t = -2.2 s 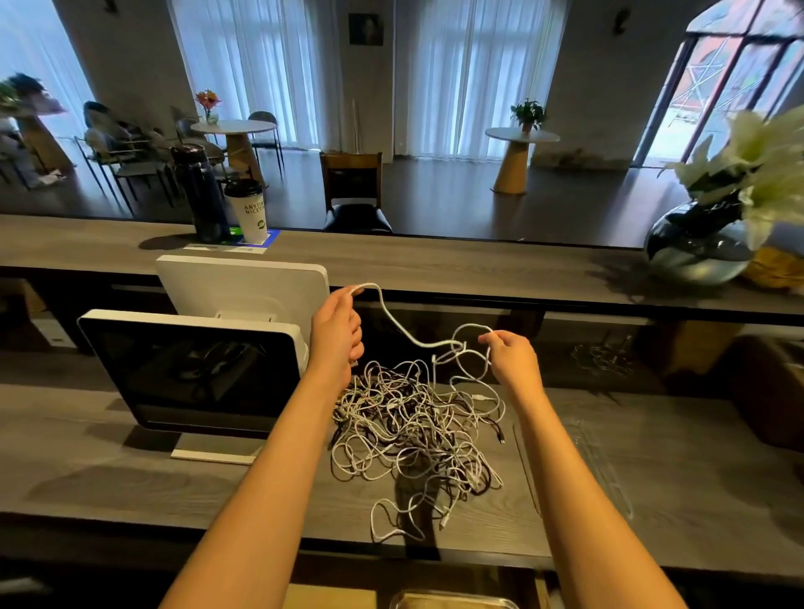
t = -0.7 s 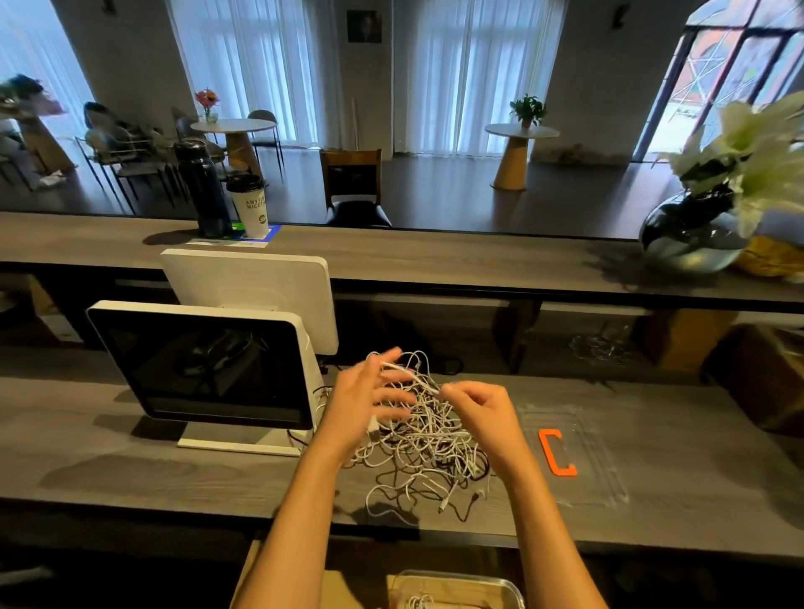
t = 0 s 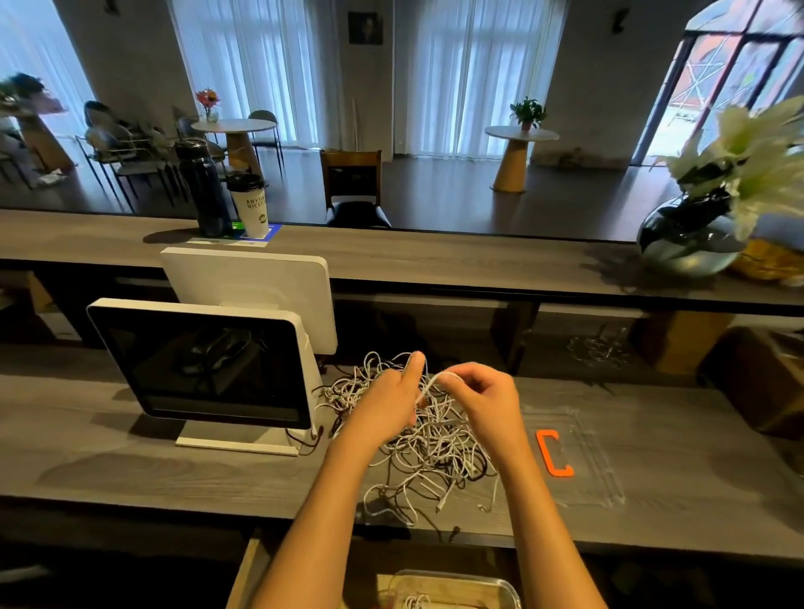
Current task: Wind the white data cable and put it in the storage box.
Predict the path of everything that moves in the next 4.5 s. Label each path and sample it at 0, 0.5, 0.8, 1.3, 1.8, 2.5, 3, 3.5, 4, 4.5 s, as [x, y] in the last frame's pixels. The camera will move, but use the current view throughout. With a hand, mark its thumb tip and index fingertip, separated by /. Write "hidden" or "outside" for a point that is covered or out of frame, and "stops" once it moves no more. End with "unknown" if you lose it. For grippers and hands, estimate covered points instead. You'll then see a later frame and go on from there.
white data cable: [428, 383] [408, 379] [382, 350] [421, 354] [424, 395] [342, 367] [418, 406] [412, 415] [370, 400] [423, 414]
left hand: [424, 353]/[423, 403] [396, 356]/[413, 378] [345, 309]/[378, 316] [411, 286]/[425, 330] [454, 387]/[431, 422] [312, 338]/[341, 337] [411, 373]/[410, 424] [423, 387]/[432, 422] [334, 354]/[355, 359] [424, 387]/[417, 448]
right hand: [438, 373]/[435, 377] [458, 388]/[452, 397] [460, 368]/[453, 375] [439, 339]/[433, 351] [430, 381]/[436, 394] [444, 424]/[446, 439] [439, 392]/[428, 407] [439, 398]/[442, 412] [422, 446]/[426, 432] [437, 401]/[442, 401]

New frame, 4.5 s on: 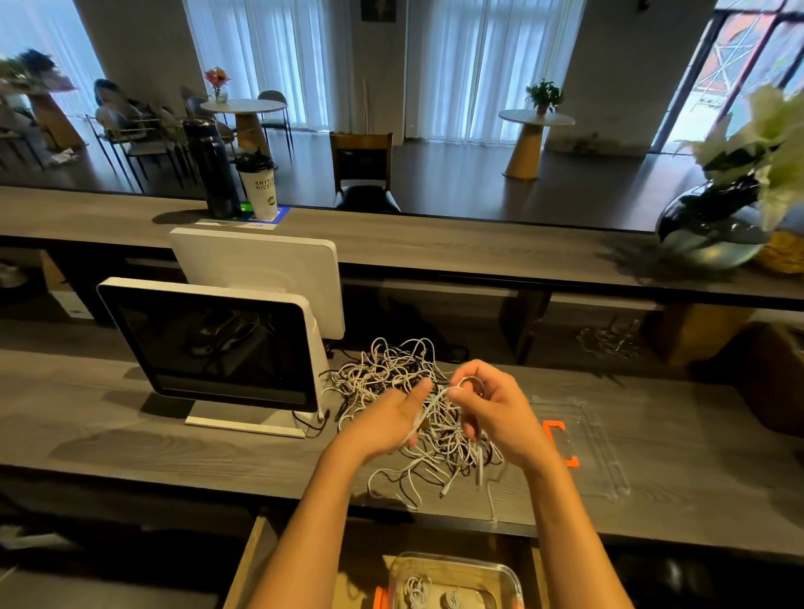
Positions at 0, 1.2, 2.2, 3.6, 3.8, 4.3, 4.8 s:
white data cable: [431, 402] [343, 381] [382, 374] [387, 369] [399, 410] [437, 419] [407, 379]
left hand: [433, 374]/[424, 435] [310, 327]/[336, 339] [337, 313]/[373, 324] [341, 309]/[384, 320] [355, 315]/[381, 336] [457, 372]/[462, 440] [393, 340]/[421, 353]
right hand: [446, 389]/[451, 389] [489, 394]/[485, 398] [426, 389]/[413, 401] [406, 418]/[397, 428] [428, 438]/[419, 435] [448, 388]/[460, 373] [457, 382]/[449, 390]

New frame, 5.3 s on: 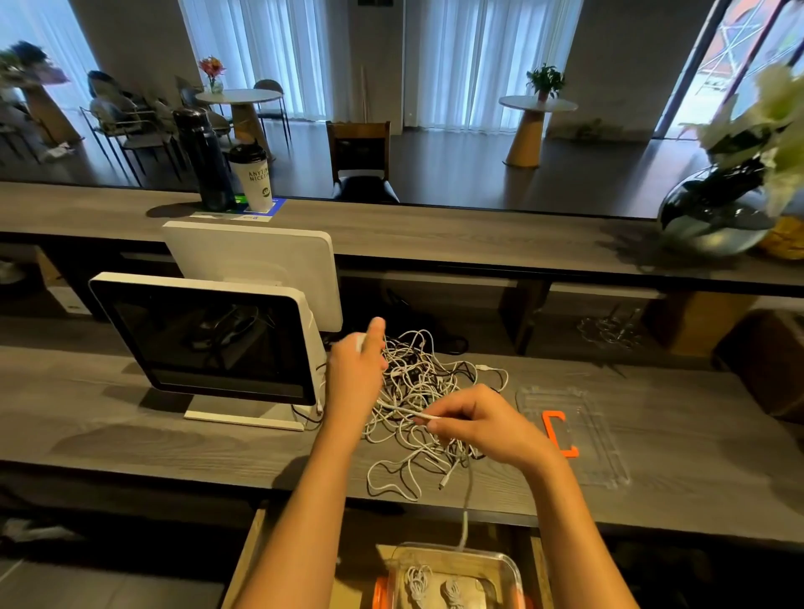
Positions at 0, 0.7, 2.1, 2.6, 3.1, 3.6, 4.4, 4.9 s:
white data cable: [404, 409] [425, 414] [401, 358] [438, 381] [419, 360] [403, 369] [399, 350] [397, 396]
left hand: [375, 318]/[387, 353] [451, 403]/[449, 432] [382, 342]/[415, 341] [438, 344]/[440, 383] [399, 328]/[402, 366] [393, 336]/[378, 376] [362, 328]/[373, 372] [393, 366]/[365, 399]
right hand: [424, 423]/[413, 424] [440, 388]/[436, 385] [426, 349]/[392, 363] [459, 350]/[450, 387] [427, 384]/[422, 402] [422, 372]/[414, 370] [395, 379]/[390, 404] [420, 373]/[414, 381]

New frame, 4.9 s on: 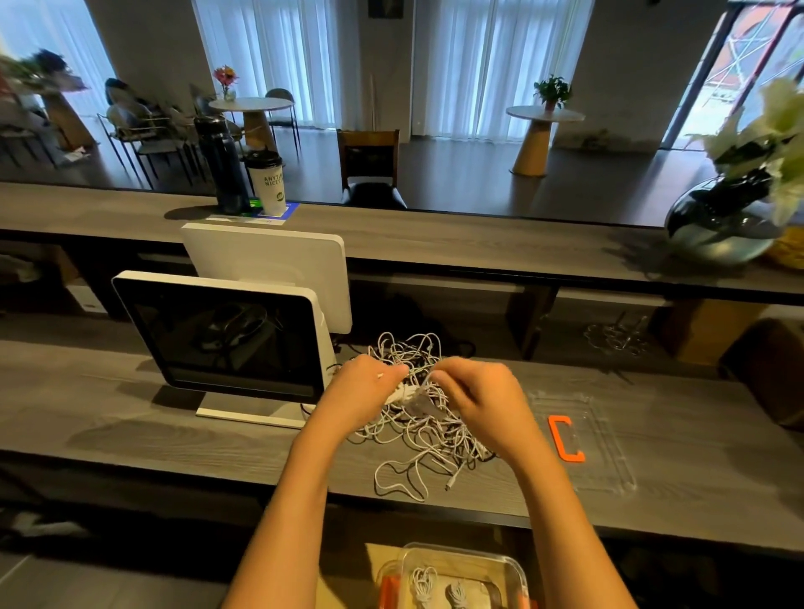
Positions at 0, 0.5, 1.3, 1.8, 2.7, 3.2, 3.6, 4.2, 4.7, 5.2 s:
white data cable: [410, 393] [430, 371] [425, 387] [438, 392] [429, 376] [426, 377] [426, 381] [419, 403] [454, 512] [480, 600]
left hand: [405, 364]/[379, 395] [417, 341]/[427, 376] [422, 359]/[401, 392] [434, 367]/[432, 391] [423, 373]/[434, 369] [421, 374]/[427, 361] [422, 377]/[433, 364] [418, 399]/[426, 393] [454, 503]/[457, 495] [469, 565]/[480, 581]
right hand: [433, 370]/[427, 378] [430, 367]/[431, 395] [436, 379]/[435, 388] [443, 370]/[442, 385] [450, 370]/[452, 363] [445, 377]/[442, 375] [440, 377]/[435, 370] [433, 396]/[424, 400] [463, 504]/[456, 500] [494, 576]/[478, 571]

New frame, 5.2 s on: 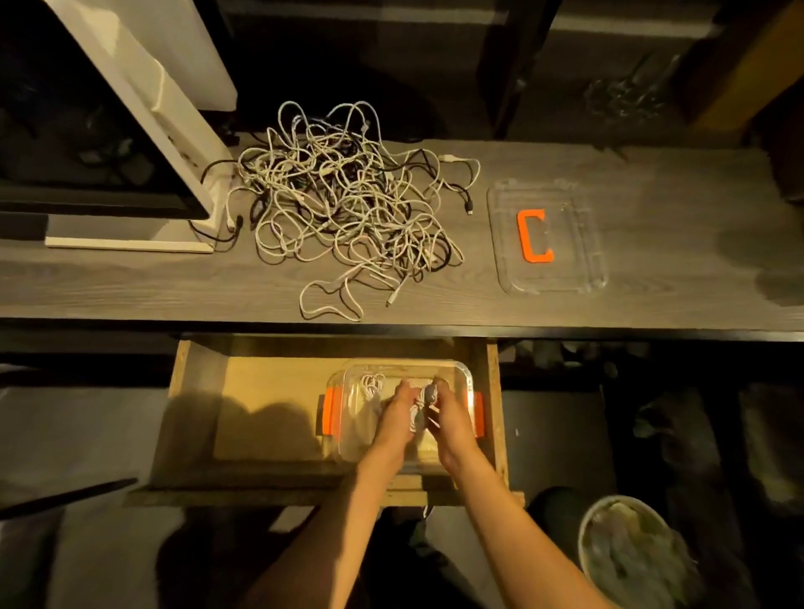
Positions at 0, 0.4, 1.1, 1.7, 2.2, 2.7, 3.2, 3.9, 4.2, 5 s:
white data cable: [342, 289] [342, 289] [342, 279] [310, 201] [329, 186] [287, 172] [237, 57] [299, 105] [225, 78] [273, 159]
left hand: [410, 379]/[423, 388] [393, 352]/[415, 359] [299, 246]/[331, 257] [259, 189]/[305, 223] [278, 140]/[282, 187] [201, 42]/[214, 61] outside outside outside outside
right hand: [437, 385]/[421, 381] [444, 360]/[427, 365] [356, 251]/[349, 264] [335, 192]/[312, 203] [381, 135]/[346, 146] [439, 151]/[408, 192] [293, 132]/[271, 211] [347, 20]/[267, 112] [255, 101]/[235, 174] [307, 89]/[225, 172]

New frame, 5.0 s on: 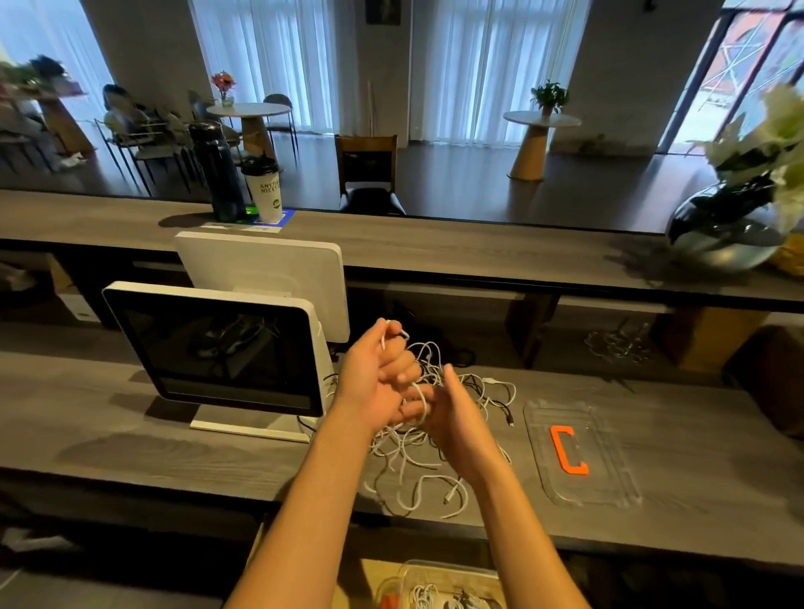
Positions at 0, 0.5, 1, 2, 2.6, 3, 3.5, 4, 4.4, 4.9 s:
white data cable: [418, 399] [430, 348] [440, 378] [448, 389] [441, 395] [455, 411] [445, 465] [444, 406] [405, 391] [415, 409]
left hand: [384, 320]/[399, 332] [411, 370]/[451, 402] [404, 389]/[416, 414] [407, 409]/[408, 430] [431, 373]/[434, 402] [408, 427]/[408, 452] [437, 399]/[444, 421] [421, 394]/[447, 424] [334, 341]/[365, 338] [416, 359]/[427, 406]
right hand: [440, 368]/[390, 404] [467, 339]/[453, 353] [485, 366]/[463, 374] [517, 375]/[495, 385] [464, 382]/[460, 412] [544, 390]/[533, 398] [453, 385]/[435, 424] [458, 379]/[462, 410] [430, 410]/[432, 432] [425, 393]/[417, 402]

